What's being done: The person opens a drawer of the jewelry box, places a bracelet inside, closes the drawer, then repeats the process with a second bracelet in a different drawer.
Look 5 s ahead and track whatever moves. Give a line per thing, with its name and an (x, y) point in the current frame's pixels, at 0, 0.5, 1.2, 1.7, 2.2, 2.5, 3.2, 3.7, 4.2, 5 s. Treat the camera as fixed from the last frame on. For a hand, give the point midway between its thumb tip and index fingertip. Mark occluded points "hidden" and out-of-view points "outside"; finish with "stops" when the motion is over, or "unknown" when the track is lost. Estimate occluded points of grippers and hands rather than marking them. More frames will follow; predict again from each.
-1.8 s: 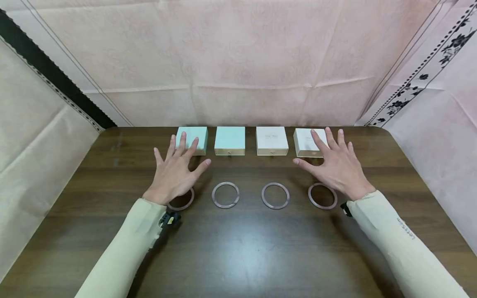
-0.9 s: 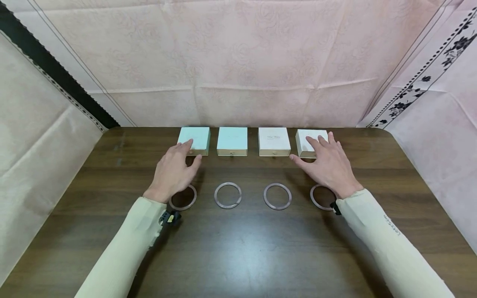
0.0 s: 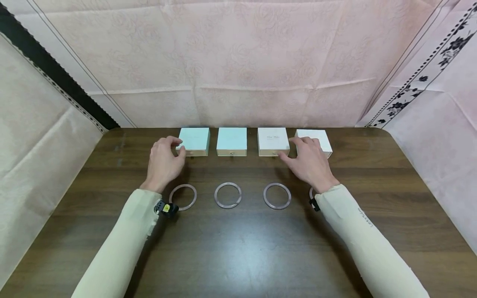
left hand: (180, 145) (174, 145) (176, 142) (176, 138) stops
right hand: (283, 147) (272, 146) (256, 147) (249, 148) (243, 148) (239, 147) (227, 146) (218, 146) (210, 148) (201, 150)

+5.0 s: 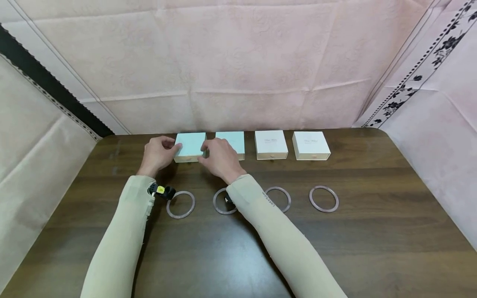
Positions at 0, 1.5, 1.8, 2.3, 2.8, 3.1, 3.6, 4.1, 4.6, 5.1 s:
right hand: (198, 155) (189, 157) (189, 157) (189, 159) (190, 161) (191, 160) (190, 159) (190, 161) stops

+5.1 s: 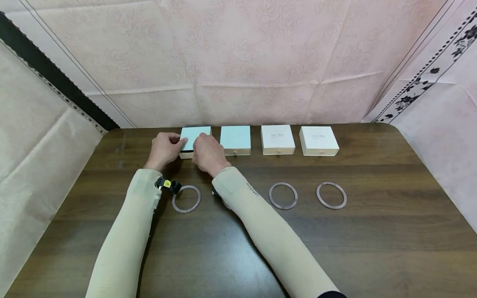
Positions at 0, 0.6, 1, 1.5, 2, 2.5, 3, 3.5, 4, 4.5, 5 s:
right hand: (194, 158) (194, 160) (194, 161) (193, 164) (194, 164) (194, 164) (193, 165) (193, 166) (192, 168) stops

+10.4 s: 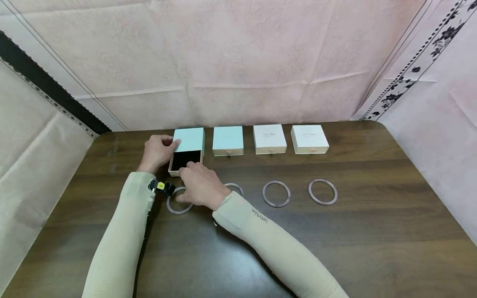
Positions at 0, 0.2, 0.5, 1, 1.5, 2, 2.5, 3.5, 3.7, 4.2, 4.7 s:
pale lilac bangle bracelet: (180, 200) (180, 200) (180, 200) (180, 200) (180, 200) (182, 202) (183, 202) (186, 197) (187, 196) (188, 191) (188, 187)
right hand: (178, 190) (178, 194) (178, 201) (177, 208) (178, 207) (180, 208) (180, 207) (186, 206) (186, 201) (187, 196) (187, 192)

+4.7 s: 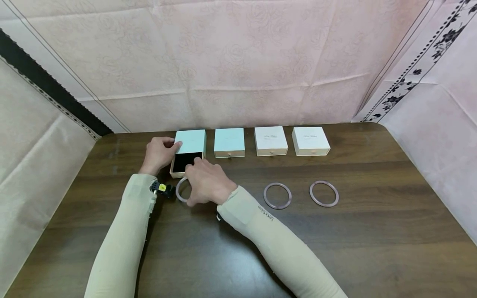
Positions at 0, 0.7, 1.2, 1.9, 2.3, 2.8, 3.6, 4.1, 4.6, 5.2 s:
pale lilac bangle bracelet: (190, 189) (190, 183) (188, 178) (188, 171) (188, 167) stops
right hand: (188, 193) (188, 188) (187, 184) (185, 177) (186, 173) stops

